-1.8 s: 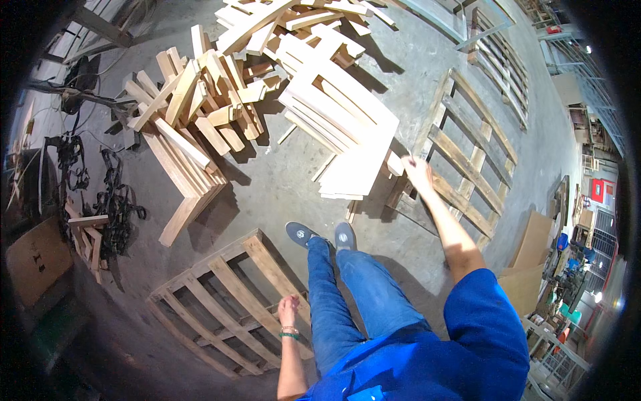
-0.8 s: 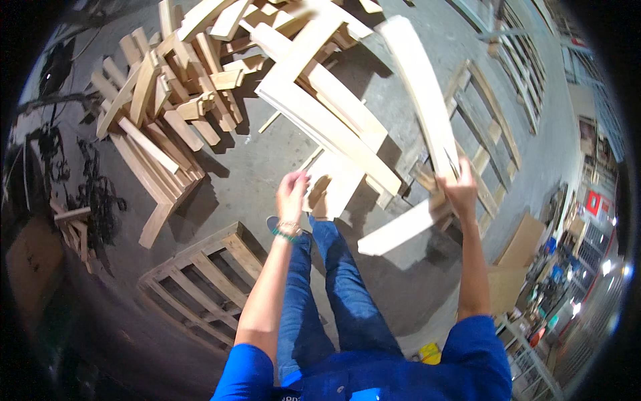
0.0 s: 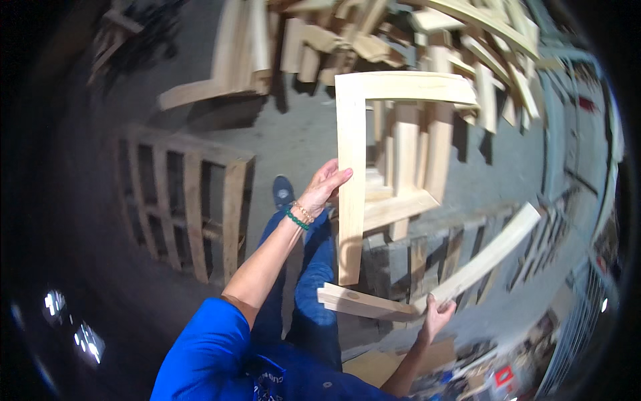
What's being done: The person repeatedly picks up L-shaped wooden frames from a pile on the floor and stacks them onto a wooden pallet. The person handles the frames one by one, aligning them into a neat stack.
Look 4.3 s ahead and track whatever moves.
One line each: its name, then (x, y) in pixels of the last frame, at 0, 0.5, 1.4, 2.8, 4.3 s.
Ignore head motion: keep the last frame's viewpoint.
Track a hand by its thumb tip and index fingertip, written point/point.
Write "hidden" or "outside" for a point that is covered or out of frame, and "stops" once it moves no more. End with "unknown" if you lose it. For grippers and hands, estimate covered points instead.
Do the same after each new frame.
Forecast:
L-shaped wooden frame: (471, 273) (459, 204) (209, 174) (186, 196) (187, 196)
L-shaped wooden frame: (352, 135) (189, 232) (180, 219) (185, 215) (185, 215)
L-shaped wooden frame: hidden hidden hidden (408, 144) (180, 231)
L-shaped wooden frame: hidden hidden hidden (434, 148) (260, 163)
thin metal hand tool: (441, 293) (452, 243) (211, 199) (441, 192) (306, 214)
left hand: (352, 170)/(354, 163) (196, 243)/(202, 234) (181, 226)/(187, 223) (218, 227)/(208, 221) (181, 231)/(185, 226)
right hand: (434, 296)/(445, 296) (431, 250)/(454, 238) (213, 209)/(212, 191) (426, 185)/(452, 181) (298, 223)/(307, 204)

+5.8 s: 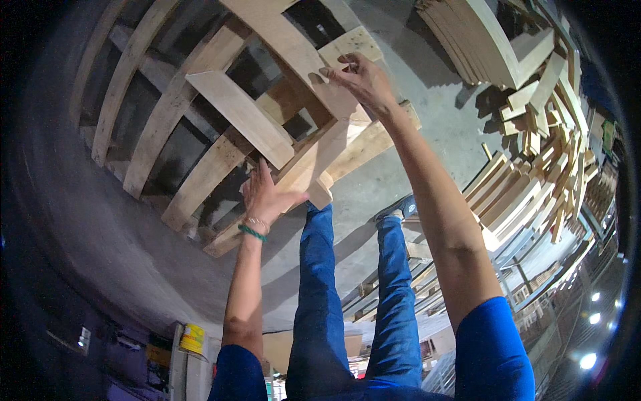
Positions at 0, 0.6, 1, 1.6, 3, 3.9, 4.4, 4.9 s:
L-shaped wooden frame: (306, 60) (282, 77) (285, 77) (304, 68) (319, 82) stops
L-shaped wooden frame: hidden hidden hidden (517, 219) (397, 131) (260, 119) (249, 142) (253, 116)
L-shaped wooden frame: hidden hidden hidden hidden hidden (532, 223) (523, 202) (486, 187)
thin metal hand tool: (340, 68) (347, 167) (331, 193) (356, 197) (420, 166) (432, 229) (499, 218) (477, 257)
left hand: (298, 182)/(265, 153) (262, 203)/(249, 166) (268, 202)/(253, 161) (290, 192)/(276, 150) (350, 219)/(351, 183) (299, 138)/(269, 137) (268, 133)/(241, 138) (393, 220)/(420, 199)
right hand: (324, 75)/(345, 63) (337, 172)/(331, 166) (324, 184)/(313, 192) (368, 193)/(360, 191) (435, 179)/(451, 164) (436, 240)/(438, 229) (493, 216)/(496, 219) (475, 263)/(488, 245)

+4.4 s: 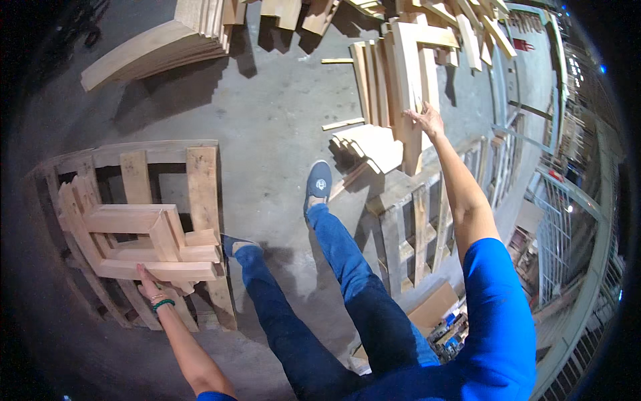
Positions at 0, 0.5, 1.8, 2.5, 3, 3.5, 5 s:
L-shaped wooden frame: (140, 271) (116, 270) (116, 270) (116, 270) (116, 270) (116, 270) hidden
L-shaped wooden frame: (409, 65) (276, 135) (106, 244) (109, 243) stops
L-shaped wooden frame: hidden hidden (415, 83) (415, 83) (427, 73) (333, 103) (113, 282)
thin metal hand tool: (418, 104) (392, 191) (212, 246) hidden hidden (385, 134) (404, 146)
left hand: (139, 260)/(142, 267) (208, 266)/(190, 245) (172, 283)/(147, 276) (177, 285)/(153, 278) (214, 300)/(191, 297) (247, 281)/(222, 265) (115, 264)/(127, 265)
right hand: (403, 111)/(418, 107) (399, 197)/(393, 165) (196, 258)/(208, 261) (295, 219)/(296, 215) (417, 100)/(423, 95) (387, 148)/(391, 126) (404, 147)/(411, 143)

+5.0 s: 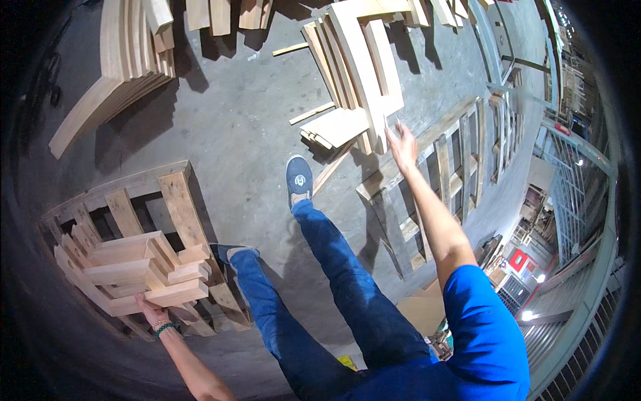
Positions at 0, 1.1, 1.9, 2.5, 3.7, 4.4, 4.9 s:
L-shaped wooden frame: (361, 65) (195, 240) (119, 289) (115, 285) (123, 277) stops
L-shaped wooden frame: hidden hidden (325, 85) (364, 63) (138, 322) (141, 299) (131, 316)
thin metal hand tool: (388, 127) (189, 361) (301, 201) hidden (214, 267) (382, 157) (390, 132)
left hand: (133, 289)/(145, 286) (210, 348)/(190, 340) (188, 309)/(170, 307) (194, 312)/(175, 308) (137, 310)/(137, 316) (136, 301)/(141, 313) (224, 238)/(212, 229)
right hand: (386, 128)/(396, 122) (163, 320)/(135, 322) (305, 204)/(308, 197) (370, 117)/(364, 120) (227, 271)/(212, 254) (361, 169)/(358, 163) (392, 139)/(386, 131)

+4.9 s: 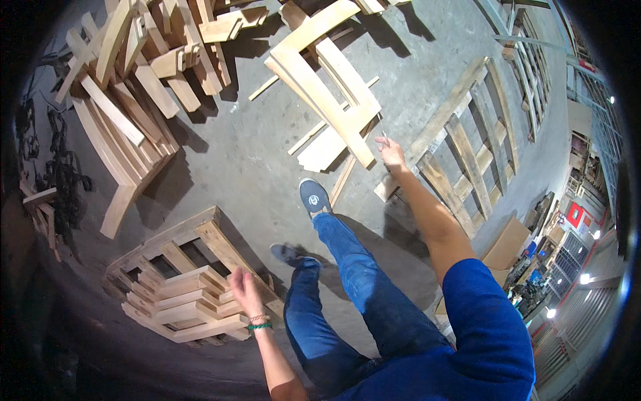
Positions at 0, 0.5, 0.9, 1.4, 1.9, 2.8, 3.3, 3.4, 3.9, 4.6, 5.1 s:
bundle of L-shaped wooden frames: (329, 95) (329, 95) (318, 86) (312, 97) (322, 142) (277, 369) (261, 339) (256, 332) (248, 324) (243, 334) (242, 340)
thin metal hand tool: (385, 135) (365, 52) (347, 56) (345, 66) hidden hidden (245, 325) (241, 318) (230, 309) (237, 308) (282, 322)
left hand: (246, 272)/(237, 265) (286, 118)/(285, 117) (295, 89)/(297, 89) (287, 102)/(291, 100) (278, 153)/(286, 151) (300, 354)/(299, 345) (276, 331)/(275, 322) (271, 326)/(270, 318) (258, 319)/(257, 310) (249, 331)/(249, 331) (248, 332)/(250, 328)
right hand: (387, 143)/(381, 135) (362, 62)/(356, 60) (340, 65)/(335, 68) (335, 72)/(330, 73) (364, 112)/(357, 112) (267, 361)/(262, 354) (249, 331)/(246, 324) (245, 324)/(242, 318) (235, 312)/(234, 310) (241, 313)/(239, 308) (284, 321)/(274, 316)

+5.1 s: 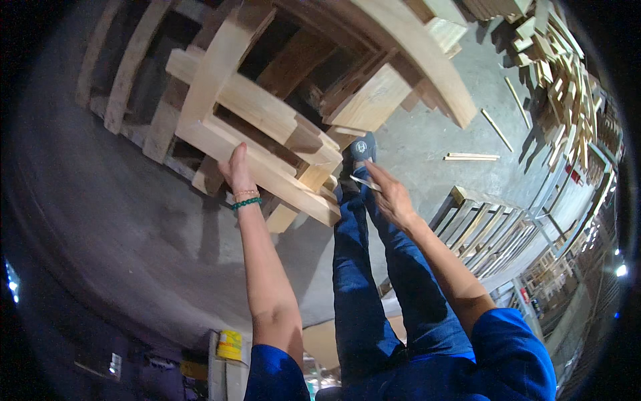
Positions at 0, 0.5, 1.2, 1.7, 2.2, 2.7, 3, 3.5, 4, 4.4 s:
bundle of L-shaped wooden frames: (250, 130) (334, 137) stops
L-shaped wooden frame: hidden hidden (595, 112) (595, 112) (595, 112) (595, 118) (605, 123) (599, 102) (589, 94) (569, 112)
L-shaped wooden frame: hidden hidden hidden hidden hidden (613, 149) (613, 149) (578, 109) (591, 114) (601, 132)
thin metal hand tool: (366, 182) (451, 259) (478, 254) (527, 206) (586, 161) (595, 139) (602, 147) hidden hidden hidden
left hand: (244, 139)/(233, 142) (281, 190)/(242, 190) (407, 264)/(390, 254) (510, 166)/(494, 154) (551, 122)/(539, 110) (593, 133)/(589, 120) (605, 146)/(608, 127) (599, 138)/(596, 122) (592, 136)/(583, 129) (574, 153)/(562, 154)
right hand: (376, 185)/(369, 163) (448, 271)/(445, 259) (475, 260)/(471, 253) (528, 210)/(524, 203) (589, 155)/(580, 149) (596, 125)/(592, 128) (604, 142)/(601, 139) (582, 97)/(572, 98) (602, 112)/(596, 112) (613, 142)/(606, 140)

